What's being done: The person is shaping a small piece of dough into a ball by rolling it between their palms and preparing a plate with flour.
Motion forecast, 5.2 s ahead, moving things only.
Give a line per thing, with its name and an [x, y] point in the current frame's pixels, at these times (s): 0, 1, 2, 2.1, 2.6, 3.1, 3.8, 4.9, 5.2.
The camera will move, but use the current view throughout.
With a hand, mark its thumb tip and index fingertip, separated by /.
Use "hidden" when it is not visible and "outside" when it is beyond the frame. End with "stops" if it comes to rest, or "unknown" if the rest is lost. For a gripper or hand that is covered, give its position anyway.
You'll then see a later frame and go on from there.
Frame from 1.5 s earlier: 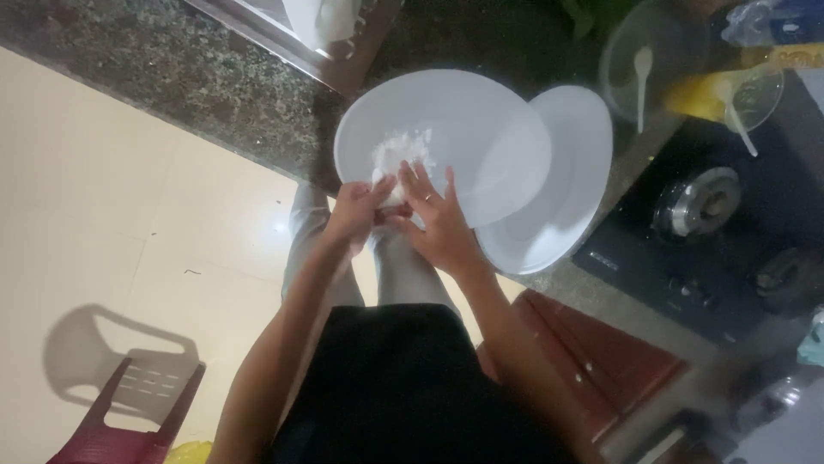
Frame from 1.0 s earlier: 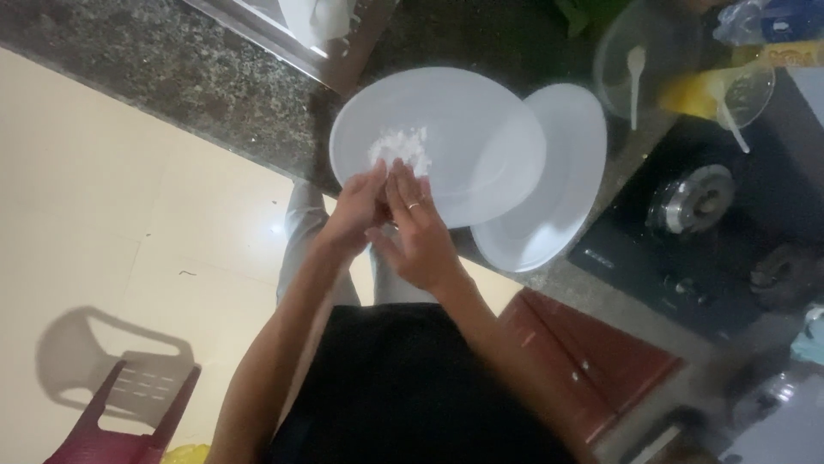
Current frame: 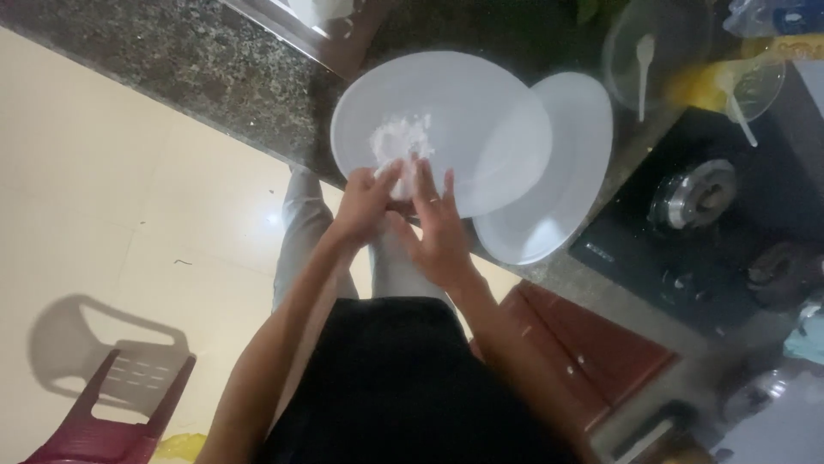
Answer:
small piece of white dough: [400, 187] hidden [390, 166] [383, 167] [396, 182] [398, 184] [388, 186] [351, 151] [351, 145]
left hand: [401, 160]/[408, 190] [386, 134]/[412, 180] [395, 170]/[416, 189] [396, 165]/[416, 188] [401, 161]/[417, 198] [389, 179]/[390, 182] [399, 191]/[386, 176] [355, 144]/[353, 131] [353, 139]/[350, 125]
right hand: [391, 211]/[407, 162] [386, 208]/[395, 164] [399, 172]/[401, 147] [397, 179]/[396, 146] [397, 195]/[398, 170] [386, 194]/[393, 182] [397, 193]/[399, 179] [657, 108]/[649, 110] [648, 100]/[646, 99]

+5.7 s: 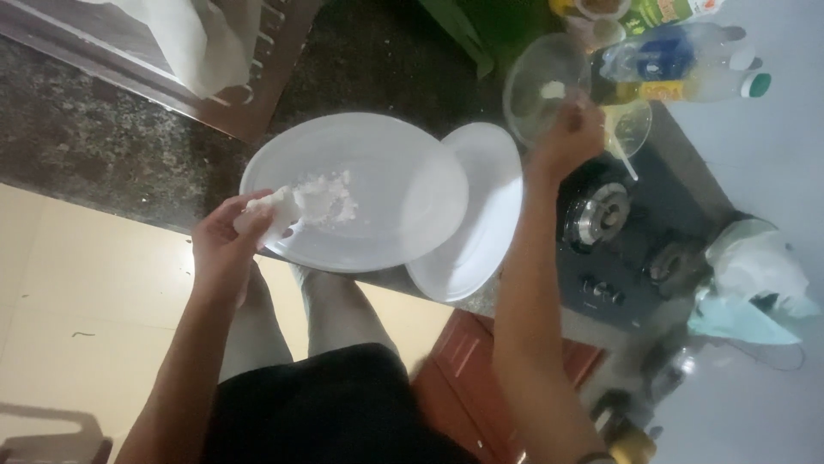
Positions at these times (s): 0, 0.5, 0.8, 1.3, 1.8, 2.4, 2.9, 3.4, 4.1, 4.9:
small piece of white dough: [269, 214] [275, 207] [274, 207] [260, 198] [258, 197] [267, 200] [277, 201] [308, 204] [307, 202] [356, 235]
white plastic spoon: [566, 97] [565, 110] [584, 115] [548, 131] [382, 189] [350, 196] [373, 198] [363, 226] [401, 199] [396, 204]
left hand: [271, 206]/[266, 191] [269, 199]/[270, 185] [253, 191]/[261, 183] [249, 186]/[251, 178] [258, 191]/[252, 180] [262, 197]/[260, 183] [259, 188]/[269, 178] [286, 183]/[307, 177] [277, 181]/[305, 175] [337, 217]/[359, 208]
right hand: [576, 101]/[570, 101] [583, 119]/[572, 119] [593, 119]/[575, 128] [562, 143]/[552, 143] [399, 196]/[393, 192] [359, 198]/[354, 195] [391, 203]/[385, 196] [374, 241]/[367, 228] [423, 217]/[416, 207] [377, 227]/[380, 219]

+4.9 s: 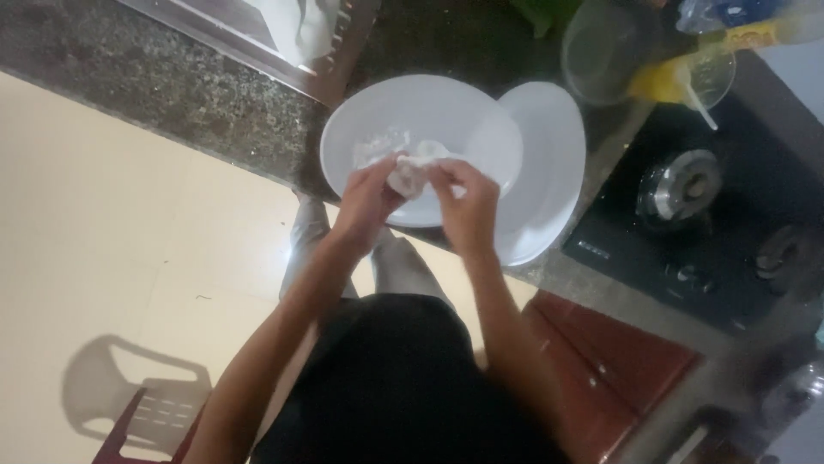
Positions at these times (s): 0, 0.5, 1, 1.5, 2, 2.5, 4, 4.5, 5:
small piece of white dough: [408, 177] [413, 181] [439, 210] [433, 223] [406, 190] [424, 217] [424, 209] [401, 179] [429, 203]
left hand: [392, 157]/[413, 155] [416, 181]/[416, 167] [440, 214]/[455, 218] [446, 227]/[448, 248] [430, 193]/[436, 215] [443, 196]/[465, 221] [442, 174]/[458, 216] [421, 158]/[415, 172] [444, 160]/[451, 180]
right hand: [426, 169]/[429, 164] [420, 225]/[437, 173] [429, 209]/[447, 173] [422, 230]/[438, 186] [392, 263]/[438, 188] [417, 213]/[424, 188] [411, 211]/[421, 179] [375, 241]/[438, 159] [490, 169]/[438, 163]

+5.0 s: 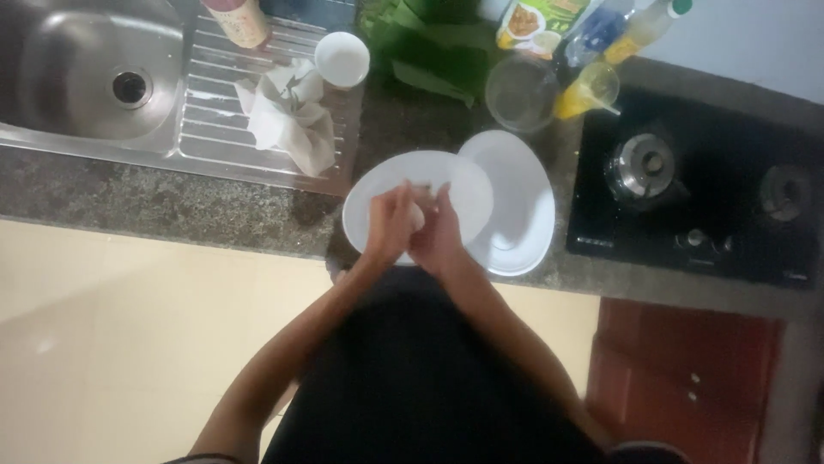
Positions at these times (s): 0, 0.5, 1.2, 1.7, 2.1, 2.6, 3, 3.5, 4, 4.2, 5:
small piece of white dough: [416, 217] [405, 207] [411, 212] [390, 204] [405, 221] [413, 236] [409, 233] [368, 213] [390, 214] stops
left hand: [412, 183]/[424, 197] [407, 196]/[392, 150] [395, 172]/[424, 196] [363, 166]/[400, 201] [413, 218]/[387, 151] [425, 259]/[418, 202] [407, 249]/[411, 231] [373, 210]/[387, 220] [394, 212]/[408, 220] [390, 211]/[404, 219] [387, 206]/[405, 225]
right hand: [448, 183]/[413, 190] [445, 159]/[432, 198] [413, 208]/[427, 155] [437, 201]/[416, 183] [408, 205]/[398, 201] [447, 193]/[409, 226] [454, 197]/[392, 210] [445, 193]/[421, 181] [422, 189]/[417, 174] [443, 177]/[409, 168] [388, 229]/[394, 190]

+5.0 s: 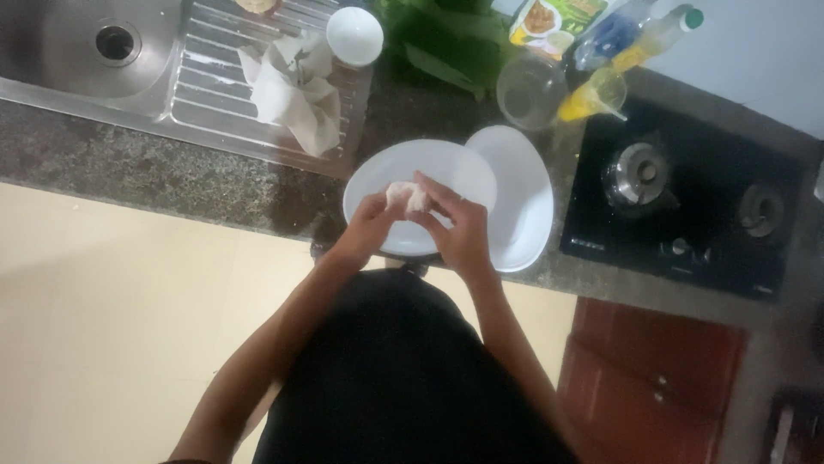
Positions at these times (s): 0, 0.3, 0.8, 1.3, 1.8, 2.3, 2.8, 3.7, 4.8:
small piece of white dough: [407, 197] [415, 199] [411, 201] [410, 213] [415, 202] [421, 193] [416, 198] [408, 208] [418, 224]
left hand: [409, 192]/[423, 213] [406, 194]/[429, 210] [425, 187]/[431, 213] [434, 210]/[433, 242] [399, 161]/[433, 201] [401, 170]/[412, 193] [416, 203]/[421, 197] [408, 196]/[418, 197] [426, 197]/[432, 232]
right hand: [407, 216]/[417, 176] [420, 208]/[421, 192] [413, 233]/[428, 175] [415, 216]/[419, 207] [392, 204]/[403, 162] [418, 192]/[422, 183] [432, 191]/[415, 213] [397, 227]/[410, 187] [414, 229]/[415, 205]

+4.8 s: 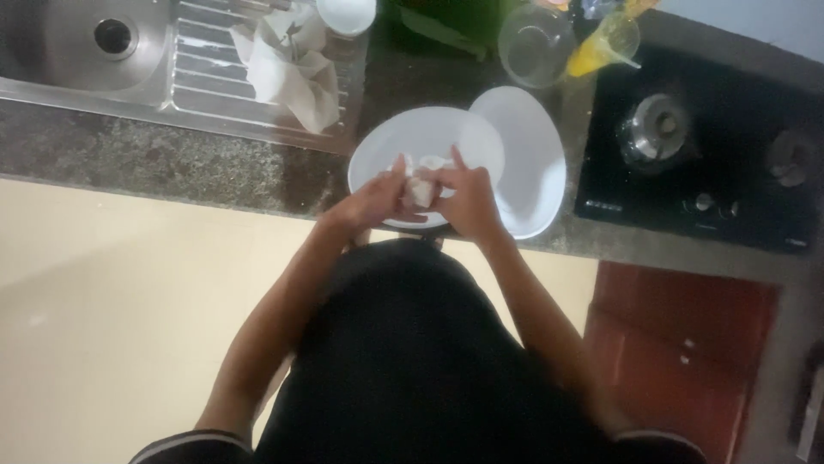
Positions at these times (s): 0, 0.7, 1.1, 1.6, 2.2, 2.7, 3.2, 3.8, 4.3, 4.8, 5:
small piece of white dough: [420, 191] [402, 170] [413, 196] [411, 202] [407, 203] [415, 183] [419, 182] [424, 180] [435, 171] [431, 176] [427, 184]
left hand: [425, 161]/[434, 197] [417, 162]/[422, 192] [413, 172]/[434, 198] [414, 179]/[430, 203] [421, 182]/[438, 219] [416, 168]/[438, 191] [405, 141]/[435, 169] [444, 157]/[465, 191] [423, 192]/[431, 177] [422, 183]/[423, 190] [426, 181]/[422, 203]
right hand: [418, 198]/[417, 173] [399, 207]/[416, 158] [415, 202]/[407, 185] [395, 226]/[409, 165] [410, 204]/[409, 196] [396, 214]/[422, 163] [388, 223]/[402, 164] [417, 197]/[421, 166] [423, 190]/[441, 198] [431, 185]/[434, 179] [428, 190]/[429, 164]

